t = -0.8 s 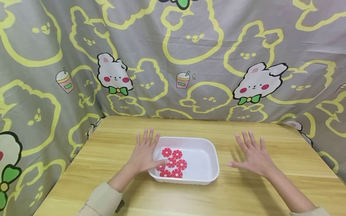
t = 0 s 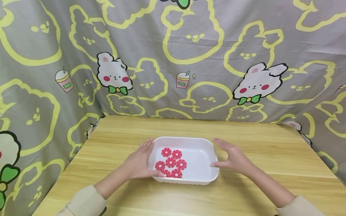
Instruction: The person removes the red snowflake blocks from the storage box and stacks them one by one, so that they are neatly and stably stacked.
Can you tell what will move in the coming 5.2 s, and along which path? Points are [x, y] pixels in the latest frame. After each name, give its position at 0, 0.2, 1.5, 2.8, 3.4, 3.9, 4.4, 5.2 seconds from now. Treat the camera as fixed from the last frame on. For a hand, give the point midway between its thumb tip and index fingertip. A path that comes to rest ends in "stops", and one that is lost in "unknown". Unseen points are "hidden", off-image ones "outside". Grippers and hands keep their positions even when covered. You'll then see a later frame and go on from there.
red snowflake block: [181, 164] [181, 164] [181, 164] [182, 162] [185, 156] [193, 152] [202, 150] [219, 148]
right hand: [214, 154] [207, 155] [183, 164] [184, 164] [188, 158] [196, 155] [205, 154] [224, 152]

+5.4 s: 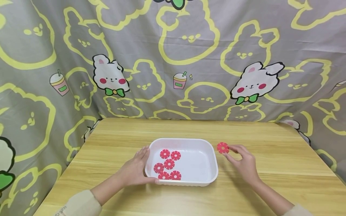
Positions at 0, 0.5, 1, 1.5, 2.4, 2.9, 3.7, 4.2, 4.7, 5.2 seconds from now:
red snowflake block: [223, 148] [230, 155] [232, 163] [234, 165] stops
right hand: [228, 153] [234, 159] [237, 168] [239, 170] [236, 149] [216, 142] [187, 147] [178, 151] [178, 156] [178, 157]

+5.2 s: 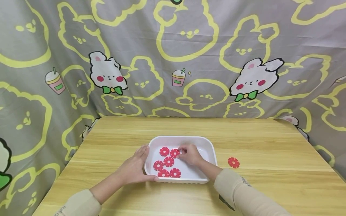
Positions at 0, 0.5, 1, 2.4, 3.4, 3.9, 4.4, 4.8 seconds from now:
red snowflake block: [175, 153] [176, 152] [178, 148] [206, 150] [231, 157] [233, 162] stops
right hand: [177, 155] [178, 153] [180, 150] [211, 154] [236, 161] [238, 166] stops

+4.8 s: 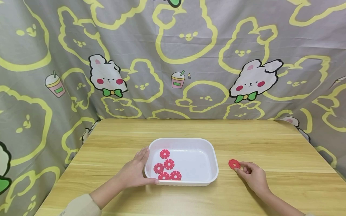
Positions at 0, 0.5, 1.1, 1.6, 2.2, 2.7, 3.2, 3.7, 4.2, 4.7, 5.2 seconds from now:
right hand: [239, 169] [238, 168] [239, 169] [241, 164] [224, 145] [206, 145] [185, 149] [173, 156] [170, 165] stops

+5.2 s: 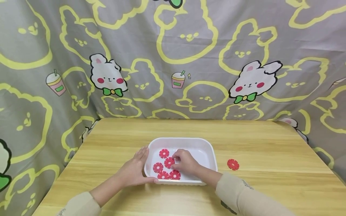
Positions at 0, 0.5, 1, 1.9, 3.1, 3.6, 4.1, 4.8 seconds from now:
red snowflake block: [169, 163] [173, 158] [179, 157] [197, 155] [226, 157] [232, 161] stops
right hand: [171, 165] [174, 161] [181, 159] [200, 159] [231, 162] [237, 166] stops

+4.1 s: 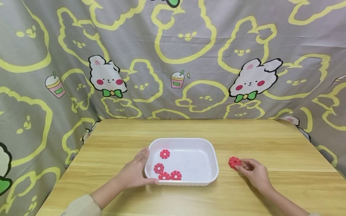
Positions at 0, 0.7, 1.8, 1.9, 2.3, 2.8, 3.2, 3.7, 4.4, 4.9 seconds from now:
right hand: [240, 166] [239, 168] [238, 153] [234, 150] [216, 146] [199, 146] [183, 147] [170, 151] [166, 155] [166, 157]

